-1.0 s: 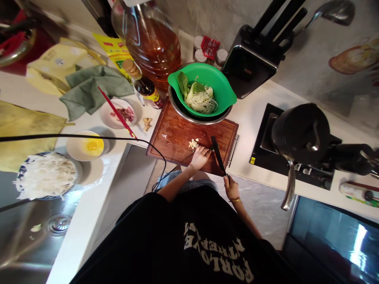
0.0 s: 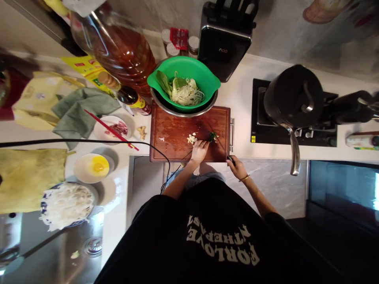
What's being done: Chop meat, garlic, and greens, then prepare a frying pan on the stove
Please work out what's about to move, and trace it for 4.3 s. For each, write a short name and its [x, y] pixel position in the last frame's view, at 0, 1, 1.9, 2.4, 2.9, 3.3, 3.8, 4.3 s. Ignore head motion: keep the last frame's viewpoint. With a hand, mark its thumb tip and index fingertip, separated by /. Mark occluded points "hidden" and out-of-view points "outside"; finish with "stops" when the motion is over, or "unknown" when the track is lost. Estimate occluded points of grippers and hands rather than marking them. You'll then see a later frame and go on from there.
black cleaver: [221, 145] [217, 137] [213, 138] [209, 143] [214, 140] [211, 143] [213, 141] [209, 141]
right hand: [227, 160]/[227, 160] [225, 154]/[222, 161] [223, 155]/[222, 159] [218, 157]/[220, 161] [224, 156]/[224, 161] [220, 158]/[223, 161] [223, 156]/[224, 160] [218, 155]/[219, 159]

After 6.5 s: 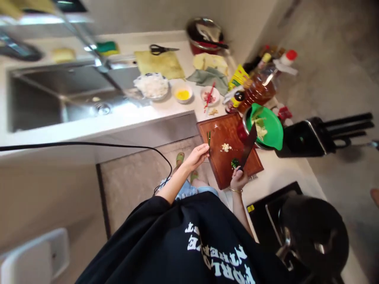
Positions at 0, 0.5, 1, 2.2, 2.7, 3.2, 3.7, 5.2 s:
black cleaver: [196, 161] [138, 147] outside [226, 178] [227, 174] [244, 174] [251, 169] [288, 195]
green onion stalk: [209, 138] [65, 195] outside hidden hidden hidden hidden hidden
green plastic colander: [266, 127] [266, 127] [266, 127] [266, 127] [266, 127] [266, 127] [266, 127] [269, 153]
steel bowl with red outside: [251, 129] [251, 129] [251, 129] [251, 129] [251, 129] [251, 129] [251, 129] [261, 156]
bok choy piece: [253, 114] [253, 114] [253, 114] [253, 114] [253, 114] hidden hidden [259, 138]
pile of bean sprouts: [260, 129] [260, 129] [260, 129] [260, 129] [260, 129] [260, 129] [260, 129] [266, 154]
left hand: [209, 147]/[210, 150] [70, 203]/[77, 199] outside [225, 174]/[225, 175] [245, 156]/[244, 155] [256, 127]/[258, 132] [250, 129]/[253, 132] [254, 143]/[253, 139]

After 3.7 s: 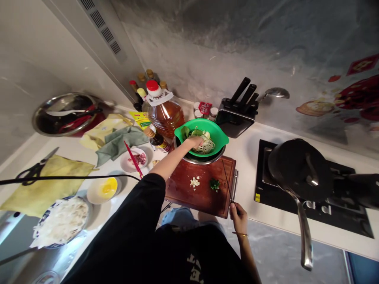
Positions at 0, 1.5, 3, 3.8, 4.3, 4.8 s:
black cleaver: [227, 181] [266, 178] [266, 187] [266, 185] [225, 189] [192, 191]
green plastic colander: [202, 136] [226, 155] [248, 154] stops
steel bowl with red outside: [200, 151] [223, 166] [242, 165] stops
bok choy piece: hidden [213, 148] [245, 146] [245, 139] [178, 169] [160, 185]
pile of bean sprouts: [205, 144] [224, 159] [242, 156] stops
left hand: [196, 148]/[201, 147] [208, 163]/[205, 157] [247, 148]/[251, 148] [237, 140]/[240, 138] [180, 170]/[176, 170] [162, 185]/[159, 185]
right hand: [232, 205]/[229, 207] [253, 205]/[252, 213] [255, 210]/[254, 219] [257, 210]/[256, 218] unknown

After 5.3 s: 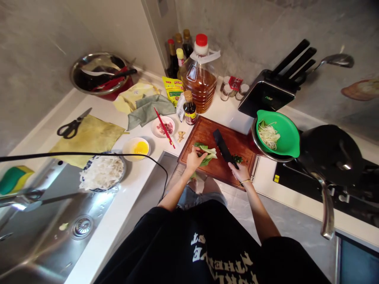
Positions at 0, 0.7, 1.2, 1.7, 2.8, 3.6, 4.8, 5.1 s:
black cleaver: [223, 148] [218, 154] [218, 156] [216, 156] [216, 157] [214, 153] [215, 159] [211, 152]
left hand: [207, 154]/[200, 151] [209, 159]/[212, 157] [208, 159]/[212, 158] [207, 160]/[211, 157] [208, 162]/[208, 155] [204, 159]/[206, 157] stops
right hand: [230, 163]/[233, 171] [225, 173]/[226, 177] [227, 172]/[228, 178] [223, 172]/[225, 176] [225, 174]/[227, 179] [223, 170]/[224, 175] [221, 171]/[225, 177] [219, 169]/[220, 172]

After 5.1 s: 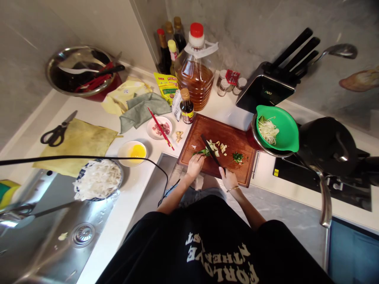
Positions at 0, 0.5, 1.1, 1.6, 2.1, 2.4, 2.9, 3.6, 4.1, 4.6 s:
black cleaver: [211, 151] [218, 162] [213, 158] [208, 151] [230, 153] [231, 156] [231, 155] [218, 155] [208, 160] [205, 151]
bok choy piece: [205, 151] [206, 151] [204, 152] [205, 151] [214, 149] [217, 148] [216, 147] [207, 151] stops
left hand: [205, 159]/[206, 157] [205, 158]/[206, 159] [205, 161]/[205, 158] [204, 159]/[205, 159] [218, 152]/[214, 144] [220, 153]/[216, 143] [217, 153]/[217, 149] [204, 157]/[206, 152] [201, 157]/[201, 155] [201, 158]/[204, 157]
right hand: [220, 168]/[222, 170] [222, 172]/[226, 177] [223, 174]/[225, 178] [217, 166]/[218, 169] [238, 174]/[232, 185] [238, 177]/[233, 188] [238, 176]/[232, 187] [227, 175]/[223, 180] [215, 176]/[217, 179] [210, 167]/[212, 172]

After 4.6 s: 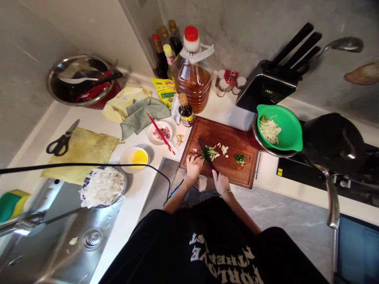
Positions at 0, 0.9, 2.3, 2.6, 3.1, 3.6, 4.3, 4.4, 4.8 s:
black cleaver: [206, 154] [280, 155] [312, 145] [317, 143] [333, 109] [337, 98] [368, 102] [365, 99] [361, 94]
bok choy piece: hidden hidden hidden hidden [283, 128] [293, 121] [312, 117] [308, 117] [301, 117]
left hand: [203, 161]/[205, 159] [267, 124]/[267, 124] [270, 129]/[268, 131] [273, 126]/[272, 127] [286, 117]/[286, 119] [290, 124]/[302, 117] [307, 124]/[296, 120] [303, 123]/[293, 111] [297, 126]/[296, 114]
right hand: [212, 170]/[214, 174] [276, 182]/[263, 191] [310, 169]/[294, 177] [312, 167]/[296, 173] [301, 135]/[297, 137] [300, 125]/[299, 127] [313, 120]/[311, 127] [310, 120]/[310, 127] [305, 121]/[304, 128]

